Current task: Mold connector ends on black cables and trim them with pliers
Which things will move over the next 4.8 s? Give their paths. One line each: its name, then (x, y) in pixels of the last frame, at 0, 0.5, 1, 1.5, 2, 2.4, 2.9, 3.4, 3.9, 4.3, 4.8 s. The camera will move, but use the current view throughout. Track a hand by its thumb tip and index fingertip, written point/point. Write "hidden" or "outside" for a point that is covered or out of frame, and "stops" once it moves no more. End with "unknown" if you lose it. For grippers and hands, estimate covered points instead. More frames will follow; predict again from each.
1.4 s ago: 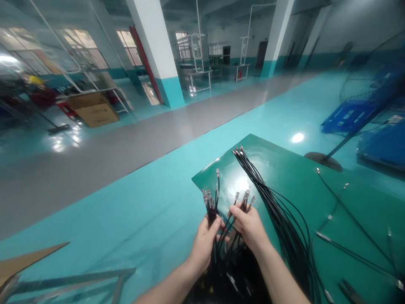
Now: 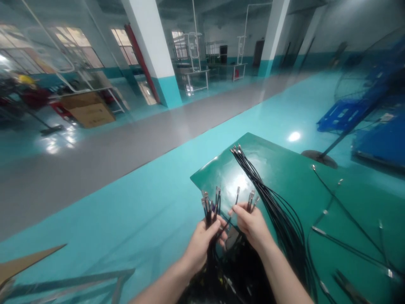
large bundle of black cables: (213, 226) (212, 223) (213, 224) (208, 222) (212, 225) (212, 229) (213, 230) (214, 229) (215, 228) (212, 224) (220, 222)
left hand: (221, 219)/(224, 224) (222, 219)/(223, 224) (224, 221)/(224, 226) (218, 220)/(218, 223) (224, 223)/(225, 232) (224, 229)/(227, 235) (225, 228)/(228, 234) (225, 229)/(229, 236) (226, 228)/(230, 238) (221, 220)/(224, 223) (232, 224)/(233, 235)
right hand: (234, 204)/(233, 212) (227, 215)/(230, 219) (231, 210)/(229, 212) (217, 229)/(221, 230) (228, 207)/(225, 204) (229, 207)/(227, 211) (227, 207)/(231, 212) (225, 205)/(226, 212) (225, 204)/(222, 204) (224, 206)/(228, 211) (226, 209)/(228, 215)

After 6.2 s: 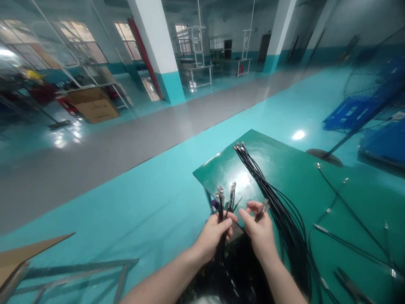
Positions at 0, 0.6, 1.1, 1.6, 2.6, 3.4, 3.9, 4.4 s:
large bundle of black cables: (222, 220) (220, 218) (220, 217) (222, 215) (223, 215) (214, 236) (252, 270) (252, 247)
left hand: (235, 218)/(237, 220) (230, 216)/(231, 215) (230, 215)/(228, 210) (232, 214)/(229, 207) (233, 216)/(228, 213) (214, 186)/(207, 183) (234, 179)/(226, 174) (267, 212)/(259, 204)
right hand: (240, 209)/(245, 204) (230, 207)/(234, 212) (230, 205)/(235, 212) (226, 206)/(222, 205) (235, 206)/(239, 213) unknown

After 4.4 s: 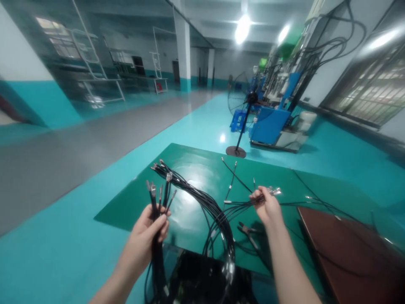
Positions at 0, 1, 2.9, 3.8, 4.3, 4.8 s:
large bundle of black cables: (158, 253) (180, 218) (173, 235) (168, 233) stops
left hand: (169, 212)/(165, 209) (189, 220)/(188, 214) (185, 232)/(177, 234) (175, 231)/(174, 231) (170, 228)/(167, 230) (171, 229)/(169, 230)
right hand: (261, 186)/(261, 187) (182, 211)/(184, 213) (186, 202)/(188, 205) (178, 205)/(181, 206) (179, 205)/(185, 210) (172, 206)/(175, 206)

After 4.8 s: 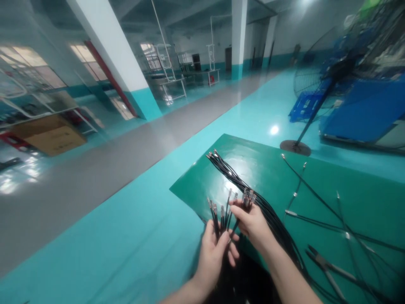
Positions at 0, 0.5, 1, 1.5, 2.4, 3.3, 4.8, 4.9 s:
large bundle of black cables: (222, 230) (220, 230) (219, 228) (219, 231) (223, 231) (230, 243) (226, 246) (226, 247)
left hand: (229, 228)/(225, 227) (227, 227)/(225, 225) (227, 226)/(224, 219) (226, 234)/(227, 230) (230, 225)/(231, 217) (224, 223)/(227, 226) (220, 221)/(217, 226) (219, 221)/(217, 226)
right hand: (231, 204)/(232, 204) (233, 204)/(231, 202) (224, 215)/(225, 214) (240, 205)/(237, 201) (222, 221)/(229, 220) (227, 217)/(231, 221) (225, 220)/(225, 216) (224, 220)/(223, 217)

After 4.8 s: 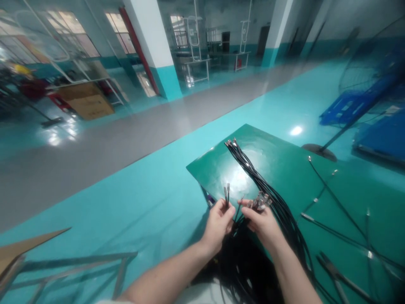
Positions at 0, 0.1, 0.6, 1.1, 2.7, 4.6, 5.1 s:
large bundle of black cables: (238, 230) (238, 230) (237, 230) (238, 230) (240, 225) (257, 292) (235, 235)
left hand: (236, 206)/(231, 210) (235, 205)/(231, 210) (236, 211)/(230, 215) (239, 216)/(229, 216) (252, 244)/(247, 216) (195, 203)/(187, 213) (241, 125)/(241, 127)
right hand: (241, 206)/(240, 203) (239, 206)/(238, 203) (240, 204)/(243, 208) (236, 206)/(238, 207) (242, 207)/(245, 209) unknown

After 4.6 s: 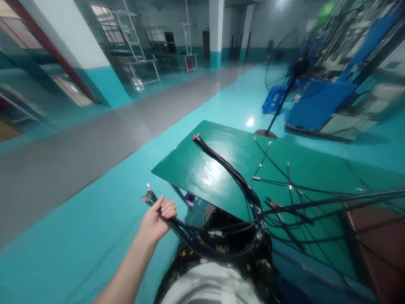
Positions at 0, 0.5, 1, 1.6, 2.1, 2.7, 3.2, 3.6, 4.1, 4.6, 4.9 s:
large bundle of black cables: (234, 245) (210, 211) (206, 209) stops
small bunch of black cables: hidden hidden (285, 220) (262, 217) (262, 219) (245, 200) (243, 199) (239, 198) (239, 197) (249, 202) (245, 201)
dark metal pliers: (280, 213) (280, 213) (280, 213) (280, 213) (280, 213) (275, 212) (301, 191) (297, 189) (296, 185) (280, 209) (272, 216)
left hand: (165, 196)/(158, 205) (194, 119)/(195, 121) (235, 160)/(240, 156) (267, 208)/(267, 221) (272, 220)/(269, 227) (257, 194)/(250, 198) (253, 191)/(251, 198) (248, 185)/(247, 189) (247, 185)/(243, 187) (256, 188)/(255, 197) (255, 192)/(252, 204)

